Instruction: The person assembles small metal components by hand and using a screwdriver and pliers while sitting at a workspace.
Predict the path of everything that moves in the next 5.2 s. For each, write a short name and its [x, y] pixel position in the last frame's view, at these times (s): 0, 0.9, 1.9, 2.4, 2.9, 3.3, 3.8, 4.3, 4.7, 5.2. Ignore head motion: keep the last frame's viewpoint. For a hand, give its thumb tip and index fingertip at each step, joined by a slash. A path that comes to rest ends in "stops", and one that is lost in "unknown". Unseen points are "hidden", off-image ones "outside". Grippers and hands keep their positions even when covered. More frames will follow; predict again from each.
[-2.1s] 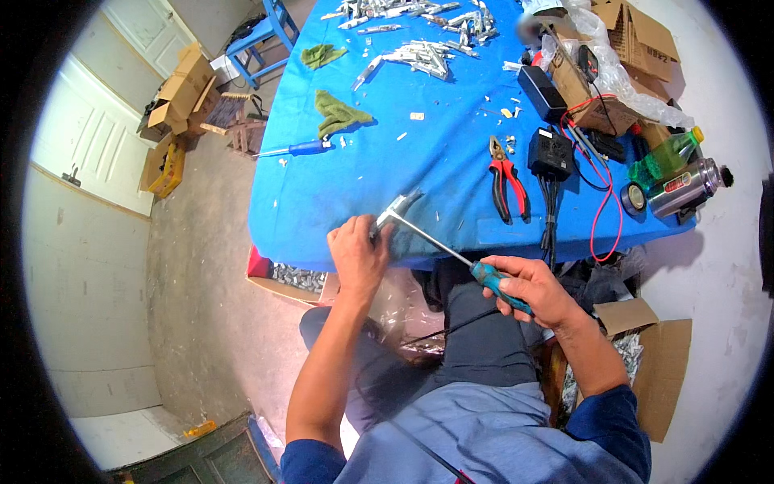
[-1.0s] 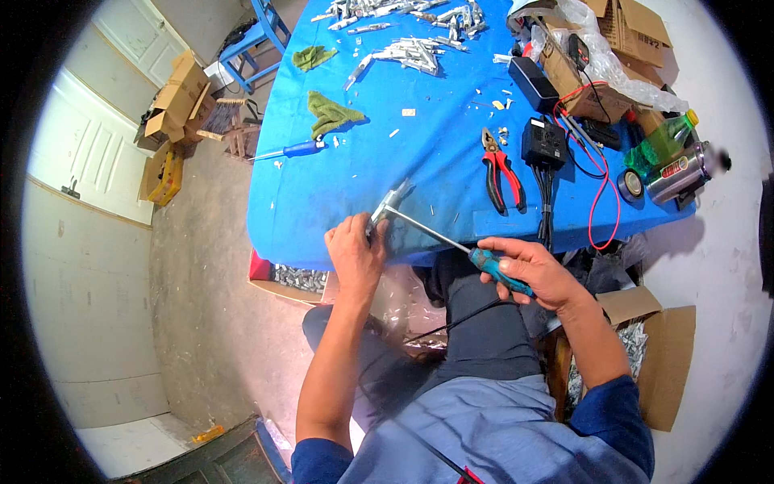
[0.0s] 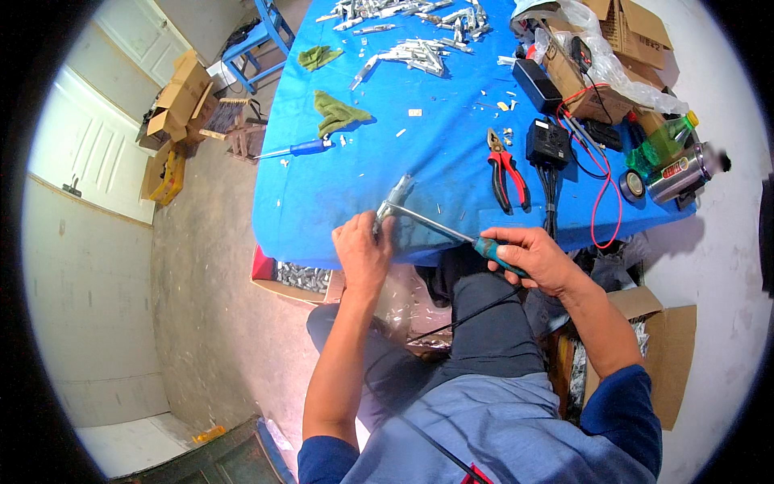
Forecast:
teal-handled screwdriver: [462, 238] [469, 249] [471, 234] [475, 229] [481, 147] [440, 213] [461, 227] [385, 292] [380, 291] [396, 301]
silver metal component: [389, 203] [393, 214] [392, 207] [393, 209] [385, 215] [412, 280] [449, 312] [459, 353] [444, 355] [403, 323]
left hand: [389, 220]/[375, 217] [395, 228]/[381, 225] [391, 226]/[379, 226] [393, 227]/[378, 223] [380, 231]/[367, 230] [410, 298]/[401, 291] [464, 341]/[449, 325] [440, 339]/[454, 329] [424, 333]/[445, 332] [381, 304]/[401, 307]
right hand: [498, 251]/[482, 239] [509, 268]/[493, 252] [508, 240]/[490, 231] [512, 235]/[495, 224] [491, 199]/[488, 182] [427, 266]/[437, 250] [446, 284]/[454, 262] [432, 333]/[417, 300] [414, 329]/[409, 302] [425, 346]/[436, 315]

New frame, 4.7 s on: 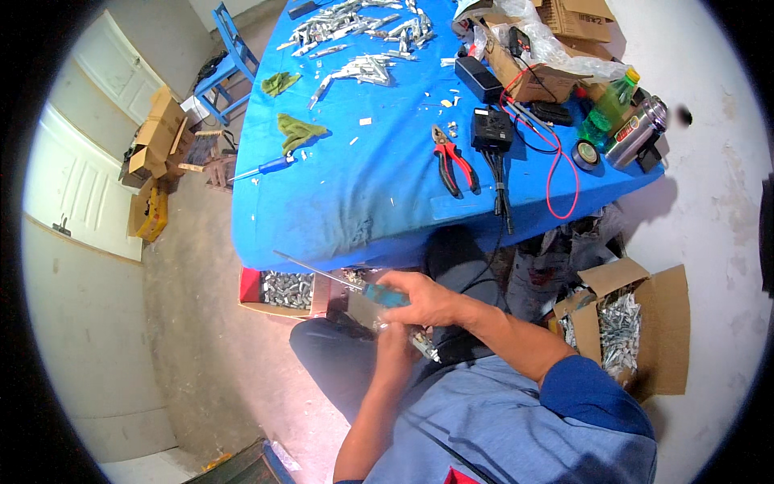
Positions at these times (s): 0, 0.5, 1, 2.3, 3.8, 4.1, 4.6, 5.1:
teal-handled screwdriver: [348, 284] [363, 291] [383, 215] [348, 150] [415, 235] stops
silver metal component: [417, 340] [373, 312] [365, 294] [348, 226] [354, 227] stops
left hand: [394, 319]/[418, 319] [350, 296]/[370, 298] [355, 279]/[367, 286] [328, 239]/[346, 257] [351, 246]/[359, 255] stops
right hand: [384, 317]/[378, 293] [396, 332]/[403, 301] [398, 277]/[399, 257] [362, 189]/[367, 181] [459, 250]/[441, 234] [456, 235]/[440, 222] [457, 244]/[439, 228] [461, 244]/[439, 230]

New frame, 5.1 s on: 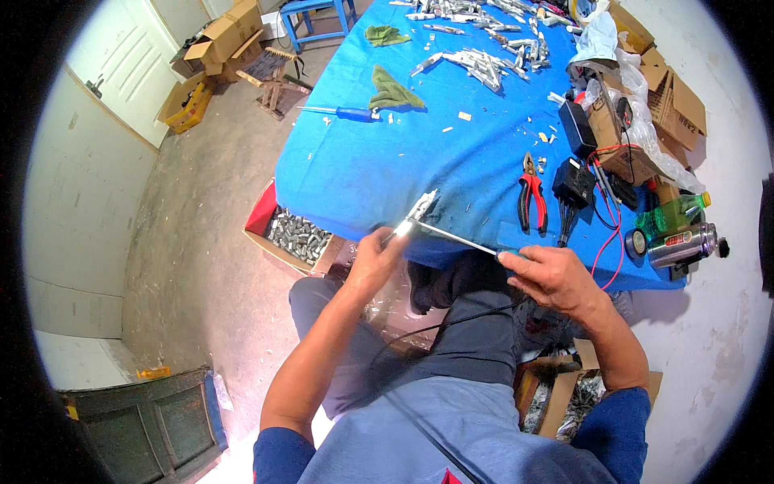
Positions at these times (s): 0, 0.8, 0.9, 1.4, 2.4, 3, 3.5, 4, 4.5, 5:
teal-handled screwdriver: [485, 249] [477, 248] [473, 252] [466, 248] [442, 259] [454, 266] [444, 259] [451, 254] [468, 263] [479, 273]
silver metal component: [415, 215] [407, 215] [405, 212] [395, 209] [383, 207] [388, 210] [383, 209] [385, 207] [399, 217] [414, 221]
left hand: [405, 236]/[403, 239] [405, 233]/[395, 245] [406, 232]/[394, 242] [401, 231]/[394, 235] [389, 221]/[372, 235] [395, 229]/[383, 241] [396, 227]/[386, 239] [398, 227]/[386, 242] [411, 236]/[396, 252] [420, 240]/[413, 251]
right hand: [517, 279]/[506, 257] [507, 272]/[499, 252] [500, 282]/[494, 258] [496, 275]/[489, 252] [470, 278]/[458, 267] [483, 287]/[468, 266] [469, 292]/[460, 265] [478, 278]/[468, 255] [497, 270]/[481, 263] [502, 282]/[484, 277]

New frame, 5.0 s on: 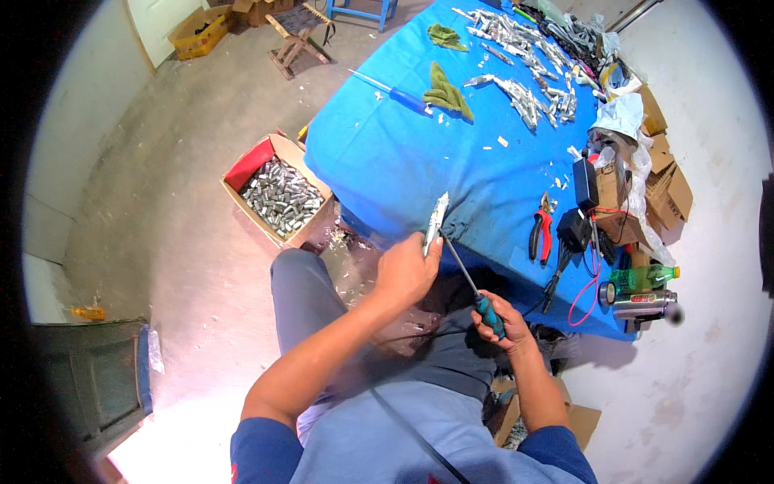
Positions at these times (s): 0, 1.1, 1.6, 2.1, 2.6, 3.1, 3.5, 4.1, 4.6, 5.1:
teal-handled screwdriver: [474, 287] [484, 220] [463, 195] [435, 195] [461, 140] [501, 279] [484, 278] [483, 277] [486, 275] [488, 270]
silver metal component: [435, 224] [441, 233] [458, 238] [466, 238] [436, 206] stops
left hand: [439, 244]/[423, 252] [444, 257]/[425, 256] [429, 279]/[409, 275] [434, 235]/[415, 219] [426, 220]/[411, 213] [430, 219]/[410, 216] [427, 219]/[410, 216] [425, 221]/[409, 220] stops
right hand: [495, 299]/[477, 292] [463, 258]/[470, 249] [464, 244]/[457, 230] [474, 243]/[455, 233] [464, 173]/[460, 172] [525, 320]/[516, 291] [510, 316]/[498, 289] [512, 306]/[494, 286] [515, 302]/[498, 287] [507, 301]/[498, 282]

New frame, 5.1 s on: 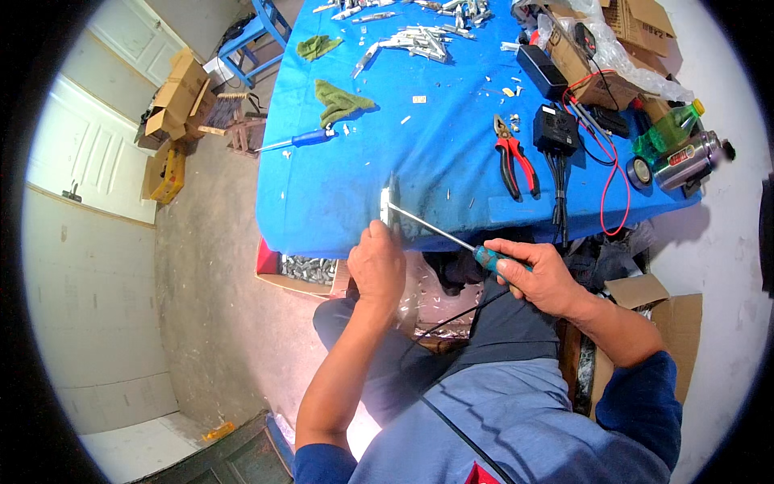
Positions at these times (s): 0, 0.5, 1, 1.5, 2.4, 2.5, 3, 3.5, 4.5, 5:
teal-handled screwdriver: [464, 244] [470, 246] [465, 248] [463, 246] [474, 228] stops
silver metal component: [386, 211] [384, 229] [383, 224] [382, 222] [385, 222] [385, 222] [377, 221] [386, 222] [392, 219] [393, 217]
left hand: [395, 228]/[382, 238] [394, 247]/[381, 258] [396, 241]/[386, 257] [396, 238]/[390, 252] [397, 240]/[388, 254] [397, 240]/[388, 254] [395, 238]/[388, 250] [399, 238]/[389, 252] [406, 237]/[395, 255] [408, 234]/[398, 253]
right hand: [499, 267]/[486, 247] [510, 246]/[490, 239] [505, 255]/[487, 245] [504, 255]/[487, 244] [515, 223]/[495, 219] [514, 223]/[494, 219] [498, 223]/[482, 220] [507, 236]/[491, 216] [504, 223]/[494, 215] [504, 236]/[494, 221]

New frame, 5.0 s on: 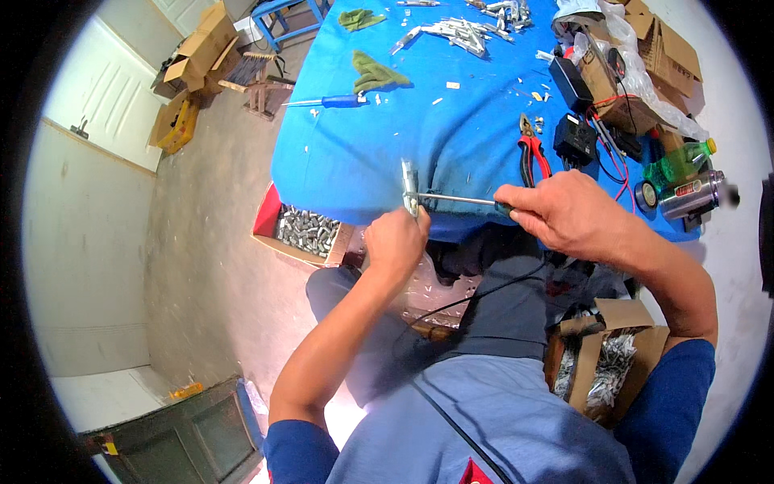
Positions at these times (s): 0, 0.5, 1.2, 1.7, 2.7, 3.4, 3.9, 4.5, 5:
teal-handled screwdriver: [493, 202] [493, 192] [492, 181] [497, 219] [488, 240] [492, 230] [492, 225] [490, 220] [496, 231]
right hand: [521, 220]/[514, 206] [517, 194]/[510, 198] [517, 178]/[505, 172] [522, 241]/[514, 217] [513, 276]/[507, 246] [525, 252]/[511, 236] [528, 243]/[512, 228] [520, 251]/[509, 224] [526, 249]/[515, 228]

